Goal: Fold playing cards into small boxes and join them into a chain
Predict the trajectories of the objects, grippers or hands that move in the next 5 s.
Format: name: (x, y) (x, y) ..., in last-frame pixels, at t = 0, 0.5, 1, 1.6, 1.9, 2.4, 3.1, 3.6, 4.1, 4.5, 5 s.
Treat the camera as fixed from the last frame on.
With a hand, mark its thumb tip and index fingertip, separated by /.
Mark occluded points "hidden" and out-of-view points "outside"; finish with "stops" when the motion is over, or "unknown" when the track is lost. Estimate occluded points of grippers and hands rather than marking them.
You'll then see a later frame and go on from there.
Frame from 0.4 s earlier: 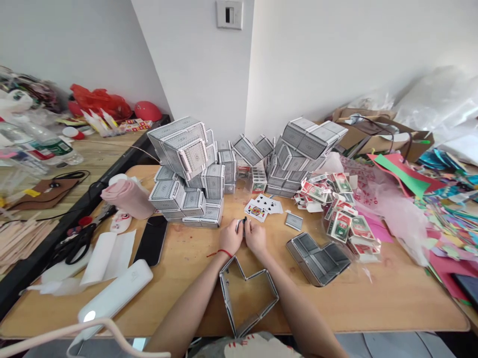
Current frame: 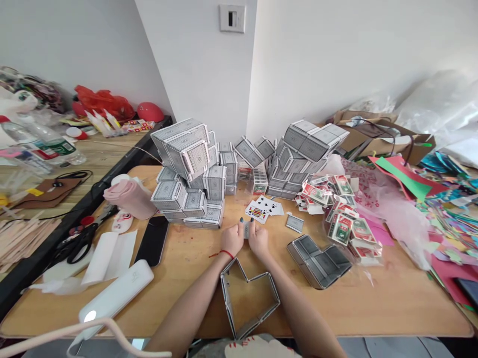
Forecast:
folded grey playing-card square: (246, 230) (245, 249) stops
face playing card: (257, 212) (257, 212) (257, 218) (243, 219) (243, 220) (243, 221) (246, 218) (252, 223) (252, 225) (250, 225) (249, 228)
black number playing card: hidden hidden (251, 212) (254, 215) (254, 215) (252, 216) (252, 223) (250, 221) (250, 222) (250, 224) (249, 228)
left hand: (241, 223)/(241, 236) (239, 224)/(241, 218) (239, 226)/(243, 219) (238, 225)/(240, 229) (240, 226)/(241, 224) (238, 226)/(241, 221) (242, 227)/(245, 220) (244, 229)/(241, 217) (246, 231)/(243, 219) (242, 226)/(243, 226) (243, 226)/(244, 230)
right hand: (251, 222)/(249, 237) (264, 215)/(271, 216) (264, 219)/(267, 217) (260, 218)/(266, 217) (255, 221)/(263, 219) (251, 224)/(262, 219) (252, 231)/(259, 218) (256, 232)/(263, 217) unknown

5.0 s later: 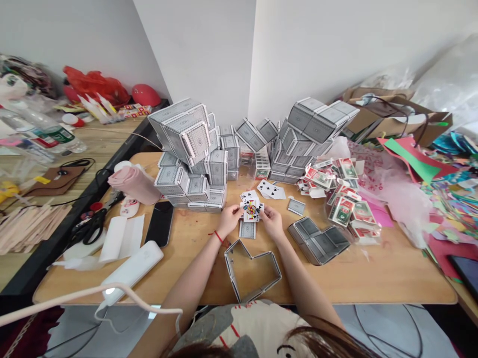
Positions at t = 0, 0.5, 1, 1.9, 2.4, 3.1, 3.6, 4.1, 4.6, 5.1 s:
left hand: (245, 210)/(246, 213) (245, 211)/(245, 215) (244, 211)/(245, 215) (244, 211)/(241, 219) (244, 215)/(245, 221) (249, 213)/(246, 220) (250, 213)/(245, 219) stops
right hand: (259, 211)/(257, 207) (259, 211)/(256, 208) (258, 213)/(254, 210) (258, 214)/(254, 212) (257, 214)/(254, 213) (257, 215)/(255, 214) (256, 214)/(255, 214) (254, 214)/(253, 213) (254, 215)/(253, 214) (251, 217)/(255, 220)

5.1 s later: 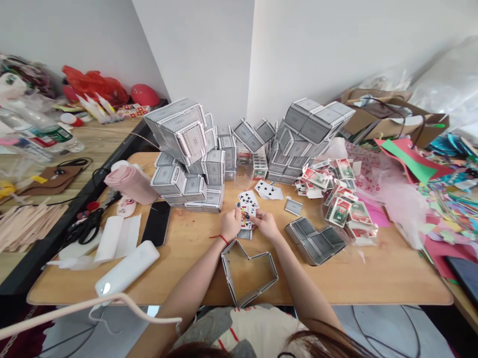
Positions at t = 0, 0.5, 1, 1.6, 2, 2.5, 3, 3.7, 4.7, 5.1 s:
right hand: (248, 217)/(252, 220) (249, 215)/(251, 218) (253, 213)/(250, 214) (255, 214)/(252, 217) (252, 214)/(251, 218) (255, 209)/(244, 211) (251, 211)/(247, 212) (251, 210)/(249, 210) (250, 205)/(252, 220) (248, 206)/(251, 221)

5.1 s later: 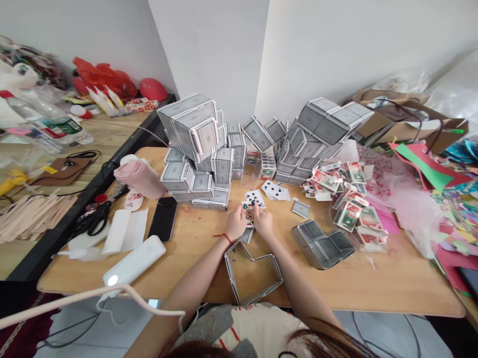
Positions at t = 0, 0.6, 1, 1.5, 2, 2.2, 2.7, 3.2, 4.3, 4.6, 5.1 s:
left hand: (246, 209)/(246, 215) (243, 208)/(244, 206) (244, 210)/(244, 199) (242, 209)/(243, 200) (243, 210)/(245, 199) (243, 210)/(245, 200) (243, 210)/(245, 204) (242, 210)/(245, 207) (241, 213)/(245, 214) (245, 214)/(250, 214) (251, 211)/(253, 209)
right hand: (254, 205)/(257, 220) (255, 211)/(253, 205) (256, 210)/(255, 201) (256, 210)/(255, 203) (256, 211)/(256, 206) (256, 211)/(256, 206) (255, 211)/(256, 208) (255, 211)/(254, 207) (250, 210)/(251, 216) (253, 214)/(253, 217) (251, 212)/(247, 212)

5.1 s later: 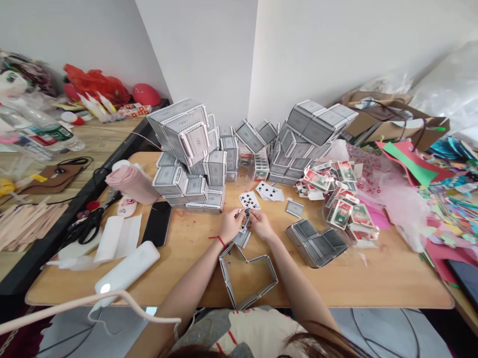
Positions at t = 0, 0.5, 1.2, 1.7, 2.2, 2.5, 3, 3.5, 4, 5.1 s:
left hand: (246, 213)/(248, 211) (241, 210)/(245, 215) (244, 217)/(239, 219) (239, 210)/(240, 209) (237, 207)/(241, 205) (240, 211)/(243, 208) (238, 212)/(241, 207) (237, 212)/(240, 212) (237, 215)/(240, 216) (241, 212)/(241, 217)

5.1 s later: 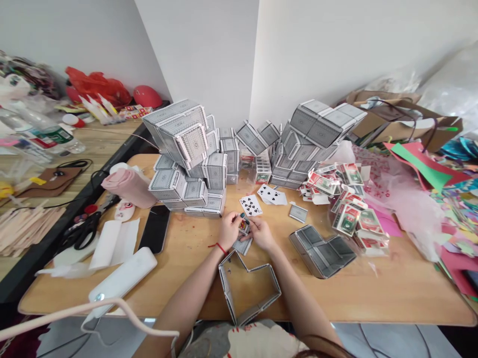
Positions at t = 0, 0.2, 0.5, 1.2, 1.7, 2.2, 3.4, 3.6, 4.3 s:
face playing card: (244, 227) (245, 226) (244, 228) (245, 219) (248, 222) (248, 222) (247, 213) (250, 217) (251, 218)
black number playing card: (244, 227) (245, 226) (244, 228) (246, 219) (249, 222) (250, 222) (266, 212) (260, 214) (254, 218)
left hand: (242, 217)/(242, 222) (242, 215)/(242, 223) (242, 215)/(239, 225) (240, 217)/(240, 207) (241, 217)/(247, 210) (244, 218)/(249, 212) (243, 220)/(242, 213) (250, 225)/(248, 224) (248, 230)/(247, 232)
right hand: (246, 222)/(242, 222) (247, 221)/(243, 224) (246, 220)/(245, 228) (248, 218)/(248, 219) (253, 219)/(248, 218) (255, 217)/(251, 215) (275, 209)/(265, 206) (267, 212)/(260, 209) (256, 217)/(254, 211)

